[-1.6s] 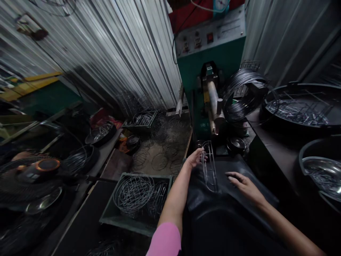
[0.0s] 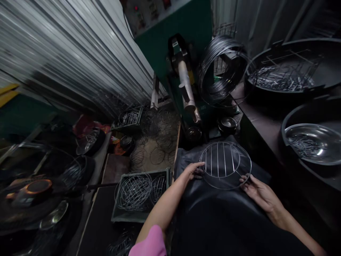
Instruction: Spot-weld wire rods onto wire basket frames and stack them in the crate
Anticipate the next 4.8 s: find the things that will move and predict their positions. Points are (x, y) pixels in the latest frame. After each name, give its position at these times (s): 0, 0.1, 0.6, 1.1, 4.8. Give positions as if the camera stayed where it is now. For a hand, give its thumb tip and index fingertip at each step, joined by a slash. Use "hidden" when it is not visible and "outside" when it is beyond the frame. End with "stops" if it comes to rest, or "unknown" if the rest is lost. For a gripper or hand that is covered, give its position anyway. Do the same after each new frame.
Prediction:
round wire basket frame: (225, 165) (227, 164) (206, 163) (189, 152) (175, 150)
handful of short wire rods: (305, 146) (305, 146) (305, 146) (306, 145) (231, 169)
left hand: (205, 162)/(204, 165) (204, 164)/(203, 166) (189, 170)/(189, 169) (180, 168)/(181, 167) (173, 172)/(175, 167)
right hand: (248, 175)/(248, 174) (248, 175)/(248, 175) (310, 151)/(314, 141) (309, 147)/(314, 140) (226, 167)/(227, 169)

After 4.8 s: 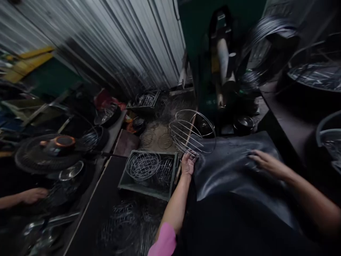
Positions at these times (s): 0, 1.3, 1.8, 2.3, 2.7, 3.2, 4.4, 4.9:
round wire basket frame: (192, 133) (173, 150) (177, 149) (177, 151) (180, 149) (183, 154) (213, 116) (215, 125)
handful of short wire rods: (251, 159) (234, 168) stops
left hand: (188, 153)/(189, 150) (176, 166)/(180, 160) (178, 164)/(181, 159) (178, 164)/(181, 159) (180, 164)/(183, 158) (178, 168)/(181, 161) (191, 139)/(181, 130) (195, 131)/(193, 122)
right hand: (245, 158)/(244, 160) (253, 137)/(258, 136) (267, 133)/(262, 137) unknown

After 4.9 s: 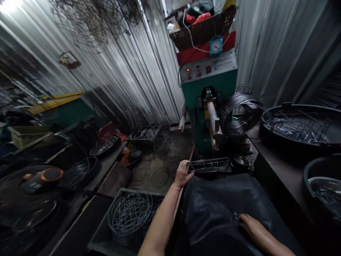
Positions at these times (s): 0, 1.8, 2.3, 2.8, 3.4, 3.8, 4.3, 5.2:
round wire basket frame: (210, 166) (210, 152) (206, 151) (206, 151) (209, 151) (207, 148) stops
left hand: (191, 170)/(189, 162) (196, 158)/(196, 161) (196, 158)/(194, 159) (194, 158)/(194, 158) (197, 155)/(197, 156) (193, 150)/(192, 154) stops
right hand: (242, 222)/(238, 222) (256, 212)/(252, 214) (241, 218)/(238, 218) (252, 207)/(247, 203) (260, 207)/(256, 203) (253, 199)/(256, 203) (237, 159)/(235, 159) (222, 159)/(221, 160)

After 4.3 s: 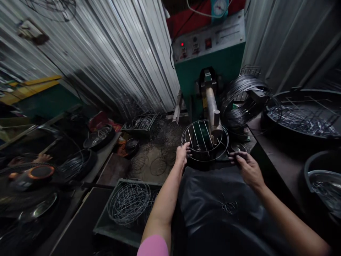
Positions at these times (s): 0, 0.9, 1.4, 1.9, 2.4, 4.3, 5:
right hand: (237, 157)/(234, 156) (221, 157)/(220, 157) (218, 152)/(216, 152) (216, 150)/(215, 151) (218, 152)/(217, 153) (253, 192)/(249, 187) (244, 169)/(242, 169)

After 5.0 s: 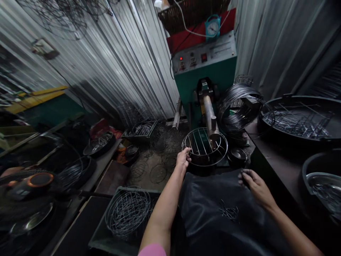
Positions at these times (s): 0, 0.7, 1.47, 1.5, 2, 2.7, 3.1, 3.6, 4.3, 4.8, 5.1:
left hand: (191, 148)/(186, 152) (192, 146)/(188, 149) (193, 144)/(189, 147) (193, 144)/(189, 147) (193, 143)/(189, 147) (192, 143)/(189, 145) (194, 147)/(189, 150) (196, 146)/(190, 148) (197, 145)/(190, 148) stops
right hand: (242, 172)/(240, 172) (216, 156)/(216, 157) (216, 153)/(216, 154) (216, 153)/(216, 154) (215, 152)/(215, 153) (242, 180)/(239, 180) (211, 158)/(208, 158) (214, 158)/(210, 158) (214, 155)/(211, 156) (214, 153)/(211, 156) (226, 172)/(224, 170)

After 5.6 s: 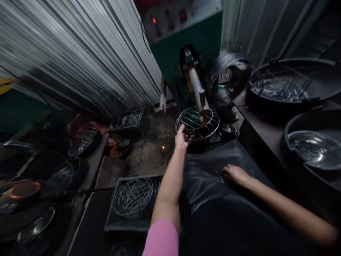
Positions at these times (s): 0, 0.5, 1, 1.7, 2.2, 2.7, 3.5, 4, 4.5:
round wire basket frame: (197, 124) (198, 124) (195, 127) (195, 129) (195, 126) (199, 126) (197, 123) (198, 123) (204, 123)
short wire rod: hidden hidden hidden (236, 169) (236, 162) (215, 136) (209, 132) (208, 131) (211, 135)
right hand: (227, 173)/(225, 173) (226, 175)/(224, 177) (218, 175)/(216, 176) (235, 170)/(234, 170) (236, 166)/(238, 167) (217, 138)/(215, 136) (210, 133)/(208, 133) (209, 133)/(207, 132) (214, 139)/(209, 136)

